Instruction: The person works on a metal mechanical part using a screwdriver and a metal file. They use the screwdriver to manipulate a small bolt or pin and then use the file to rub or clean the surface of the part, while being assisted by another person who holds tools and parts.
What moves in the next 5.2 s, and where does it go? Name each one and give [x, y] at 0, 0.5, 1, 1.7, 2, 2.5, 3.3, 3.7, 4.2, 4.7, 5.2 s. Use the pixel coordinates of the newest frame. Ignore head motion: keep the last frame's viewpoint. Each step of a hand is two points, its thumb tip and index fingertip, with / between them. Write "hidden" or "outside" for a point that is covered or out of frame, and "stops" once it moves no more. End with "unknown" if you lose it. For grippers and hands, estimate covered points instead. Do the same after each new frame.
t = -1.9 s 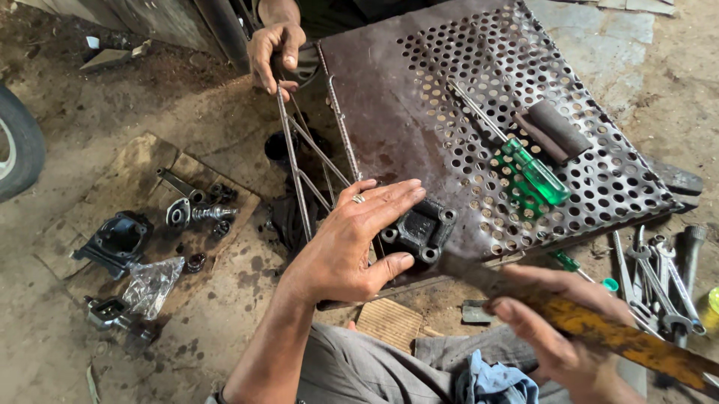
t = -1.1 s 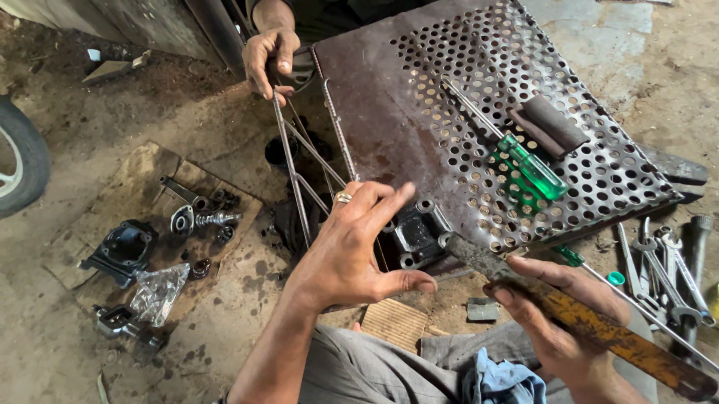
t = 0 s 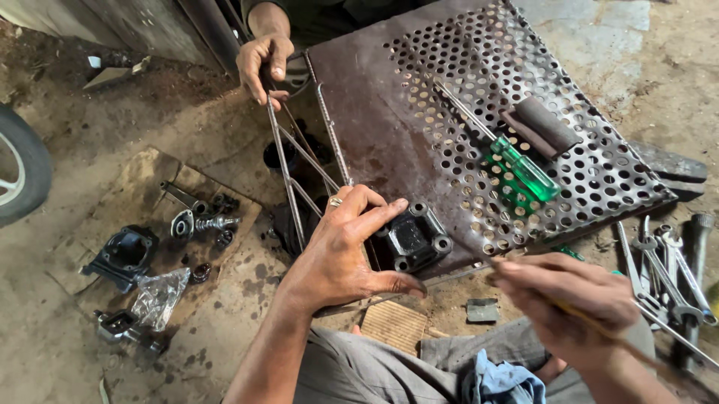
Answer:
long yellow metal file blade: [573, 314] [596, 298] [599, 300] [571, 317] [583, 324] [593, 314] [565, 342] [571, 314] [597, 323] [593, 319] [573, 315]
left hand: [418, 298]/[401, 204] [417, 299]/[401, 206] [417, 299]/[403, 205] [417, 300]/[401, 205] [416, 300]/[400, 207] [418, 303]/[400, 207] [417, 300]/[399, 207] [417, 303]/[399, 209] [419, 304]/[398, 214] [421, 303]/[400, 212] [430, 309]/[406, 204]
right hand: [507, 274]/[511, 261] [513, 278]/[515, 259] [516, 278]/[516, 260] [497, 276]/[501, 263] [508, 278]/[513, 267] [517, 269]/[525, 252] [506, 291]/[513, 274] [492, 283]/[498, 265] [515, 278]/[528, 259] [524, 270]/[535, 260] [518, 273]/[530, 253]

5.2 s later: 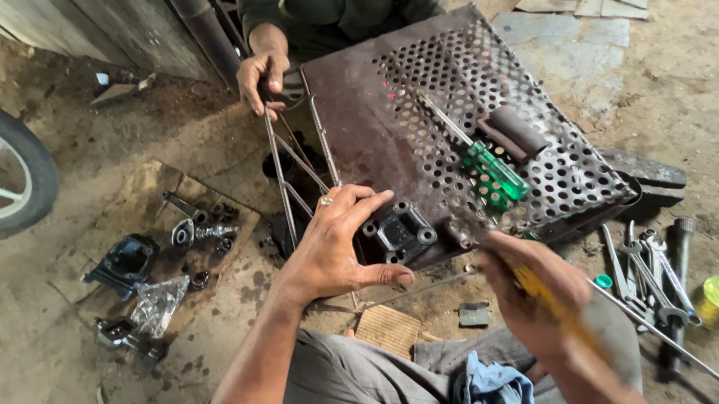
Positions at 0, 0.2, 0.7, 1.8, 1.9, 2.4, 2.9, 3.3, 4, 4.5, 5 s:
long yellow metal file blade: [539, 294] [552, 291] [553, 301] [521, 316] [514, 313] [531, 314] [540, 313] [525, 317] [535, 308] [536, 312] [564, 302]
left hand: [408, 290]/[388, 197] [408, 291]/[388, 201] [407, 288]/[390, 203] [404, 287]/[388, 204] [405, 287]/[388, 204] [402, 288]/[386, 207] [403, 288]/[386, 208] [401, 287]/[382, 212] stops
right hand: [490, 258]/[499, 238] [501, 257]/[513, 238] [482, 274]/[490, 245] [468, 270]/[478, 255] [460, 269]/[470, 255] [484, 271]/[497, 258] [473, 271]/[482, 250] [477, 276]/[490, 262] [472, 266]/[480, 249] [477, 264]/[489, 251] [497, 268]/[503, 243]

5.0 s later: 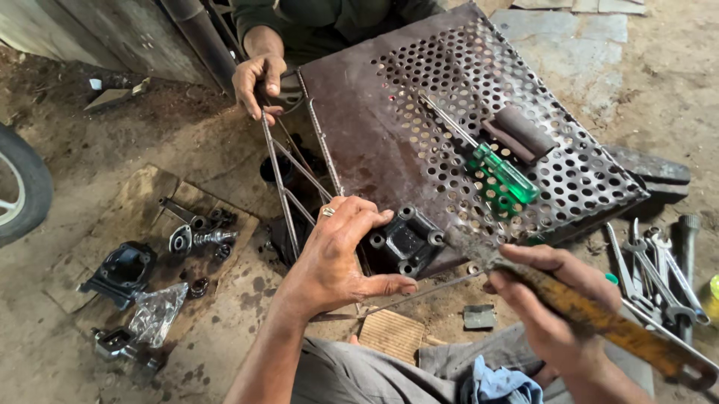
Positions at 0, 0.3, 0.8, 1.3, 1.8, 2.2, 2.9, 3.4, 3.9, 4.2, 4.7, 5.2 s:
long yellow metal file blade: [580, 306] [555, 314] [579, 353] [573, 347] [533, 369] [612, 336] [580, 269] [582, 291] [587, 312] [592, 305] [610, 284] [582, 279]
blue cloth rag: [503, 384] [503, 384] [503, 384] [509, 396] [461, 389] [491, 397] [476, 388] stops
left hand: [412, 295]/[388, 217] [411, 294]/[387, 216] [398, 284]/[371, 206] [490, 389]/[474, 369] [456, 362]/[445, 347] outside/[489, 375] [443, 284]/[376, 214] [425, 277]/[378, 212] [427, 279]/[378, 212] [429, 279]/[377, 211] [431, 277]/[377, 213] [437, 278]/[376, 214]
right hand: [507, 271]/[514, 246] [514, 283]/[517, 267] [543, 345]/[542, 330] [539, 338]/[530, 322] [502, 365]/[496, 354] [576, 333]/[565, 312] [514, 256]/[512, 237] [502, 264]/[499, 246] [499, 265]/[498, 248] [504, 264]/[498, 247] [529, 254]/[524, 236] [514, 249]/[510, 233]

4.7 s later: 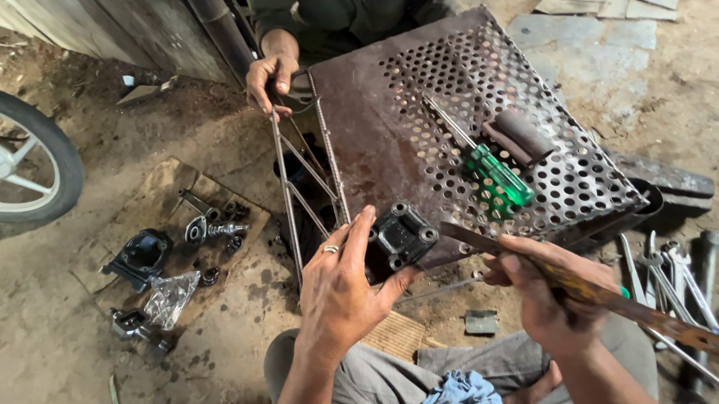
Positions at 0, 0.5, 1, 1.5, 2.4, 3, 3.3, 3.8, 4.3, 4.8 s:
long yellow metal file blade: [586, 290] [561, 284] [559, 272] [581, 270] [525, 321] [473, 321] [482, 346] [584, 296] [580, 287] [544, 280]
square black metal engine cover: [399, 236] [403, 236] [401, 236] [402, 238] [386, 230] [387, 232] [386, 234] [388, 232] [389, 237] [388, 239]
left hand: [413, 273]/[364, 208] [419, 275]/[364, 210] [413, 275]/[365, 208] [418, 278]/[365, 208] [395, 259]/[365, 199] [395, 259]/[361, 198] [395, 262]/[359, 198] [387, 257]/[352, 197] [406, 266]/[360, 196] [405, 269]/[365, 198]
right hand: [509, 255]/[507, 238] [496, 251]/[494, 235] [500, 251]/[494, 235] [512, 252]/[507, 236] [472, 290]/[478, 265] [443, 273]/[440, 253] [439, 290]/[435, 269] [519, 267]/[519, 252] [509, 260]/[513, 238] [481, 264]/[482, 246]

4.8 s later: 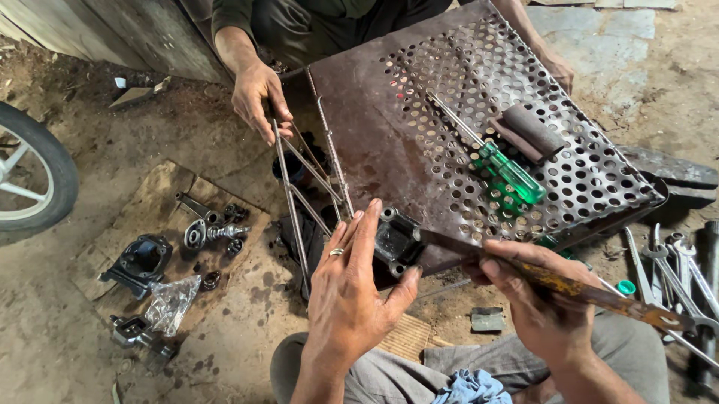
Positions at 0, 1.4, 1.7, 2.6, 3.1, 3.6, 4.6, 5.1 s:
long yellow metal file blade: [556, 281] [587, 280] [567, 280] [557, 269] [549, 276] [584, 276] [562, 301] [558, 303]
left hand: [412, 272]/[370, 200] [405, 272]/[377, 199] [395, 273]/[370, 197] [397, 273]/[378, 199] [397, 276]/[377, 199] [403, 278]/[382, 208] [410, 304]/[353, 208] [409, 284]/[361, 207]
right hand: [490, 264]/[491, 246] [516, 260]/[518, 250] [505, 278]/[505, 257] [507, 273]/[511, 252] [502, 276]/[499, 258] [546, 279]/[539, 270] [495, 273]/[504, 257] [494, 273]/[498, 261]

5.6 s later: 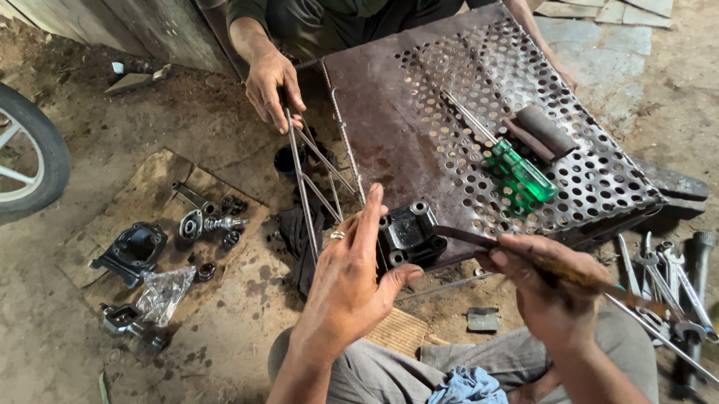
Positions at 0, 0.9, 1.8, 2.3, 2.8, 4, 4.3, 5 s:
long yellow metal file blade: [562, 273] [573, 266] [600, 313] [617, 324] [584, 311] [619, 299] [586, 291] [580, 287]
left hand: [420, 275]/[368, 186] [419, 270]/[365, 186] [444, 279]/[382, 250] [452, 328]/[431, 303] [435, 370]/[437, 361] [446, 292]/[399, 218] [428, 275]/[402, 205] [431, 281]/[405, 211]
right hand: [501, 257]/[505, 243] [510, 256]/[508, 237] [526, 287]/[537, 271] [552, 307]/[566, 316] [543, 308]/[546, 286] [538, 276]/[542, 258] [516, 268]/[520, 257] [507, 261]/[510, 245]

